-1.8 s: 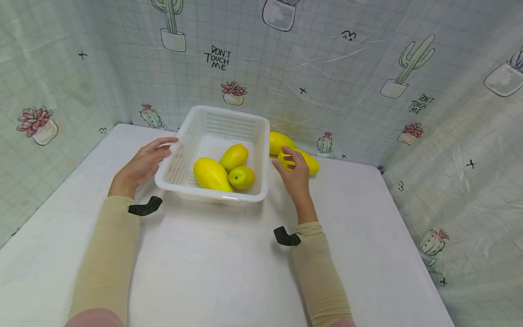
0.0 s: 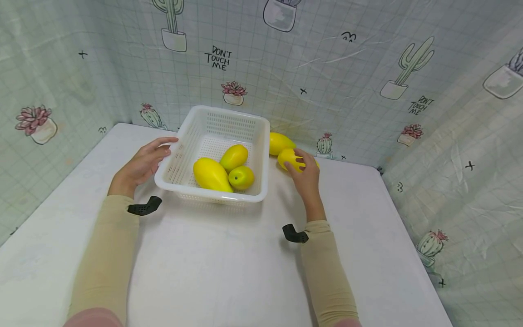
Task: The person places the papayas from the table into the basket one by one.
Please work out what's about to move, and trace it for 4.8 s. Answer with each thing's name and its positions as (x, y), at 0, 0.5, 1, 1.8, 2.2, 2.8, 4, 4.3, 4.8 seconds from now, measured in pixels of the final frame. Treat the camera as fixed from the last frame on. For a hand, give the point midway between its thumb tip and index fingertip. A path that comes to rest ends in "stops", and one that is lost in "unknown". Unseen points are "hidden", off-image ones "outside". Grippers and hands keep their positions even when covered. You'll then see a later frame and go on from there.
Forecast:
right hand: (288, 155) (290, 155) (293, 156) (299, 155) stops

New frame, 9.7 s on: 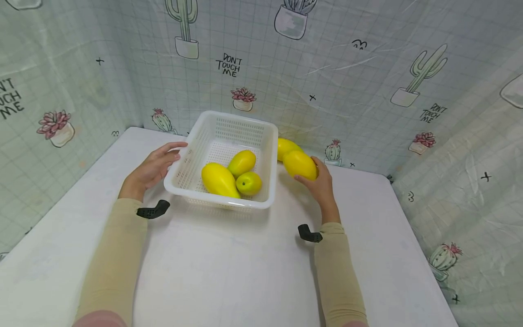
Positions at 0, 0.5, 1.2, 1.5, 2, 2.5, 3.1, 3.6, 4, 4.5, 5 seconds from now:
large yellow papaya: (300, 165) (301, 163) (301, 162) (300, 161) (299, 160) (299, 159) (296, 157) (293, 156) (290, 154) (289, 151) (285, 150)

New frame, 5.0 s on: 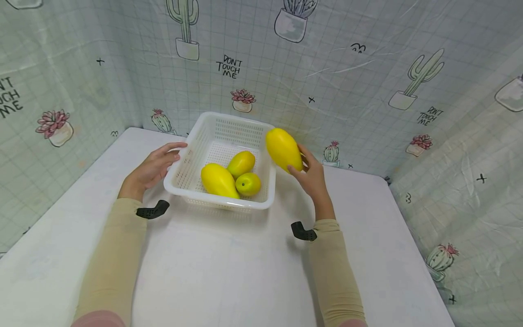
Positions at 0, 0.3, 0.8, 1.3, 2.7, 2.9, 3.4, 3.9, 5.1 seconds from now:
large yellow papaya: (284, 151) (282, 149) (280, 147) (278, 146) (241, 165) stops

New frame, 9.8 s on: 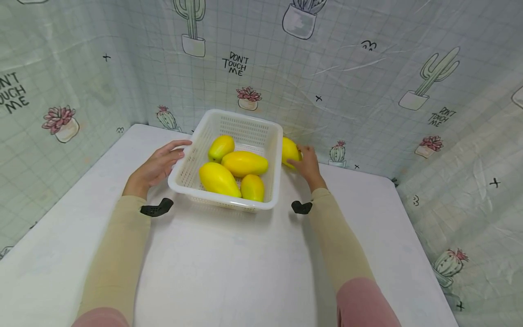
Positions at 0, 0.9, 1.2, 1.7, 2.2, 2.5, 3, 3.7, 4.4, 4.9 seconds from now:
large yellow papaya with greenish tip: (289, 152) (289, 154) (289, 154) (289, 153) (290, 151) (292, 151) (293, 150) (296, 146) (299, 142) (298, 139)
right hand: (290, 152) (288, 154) (288, 154) (289, 154) (291, 152) (293, 152) (295, 152) (299, 150) (302, 145) (303, 142)

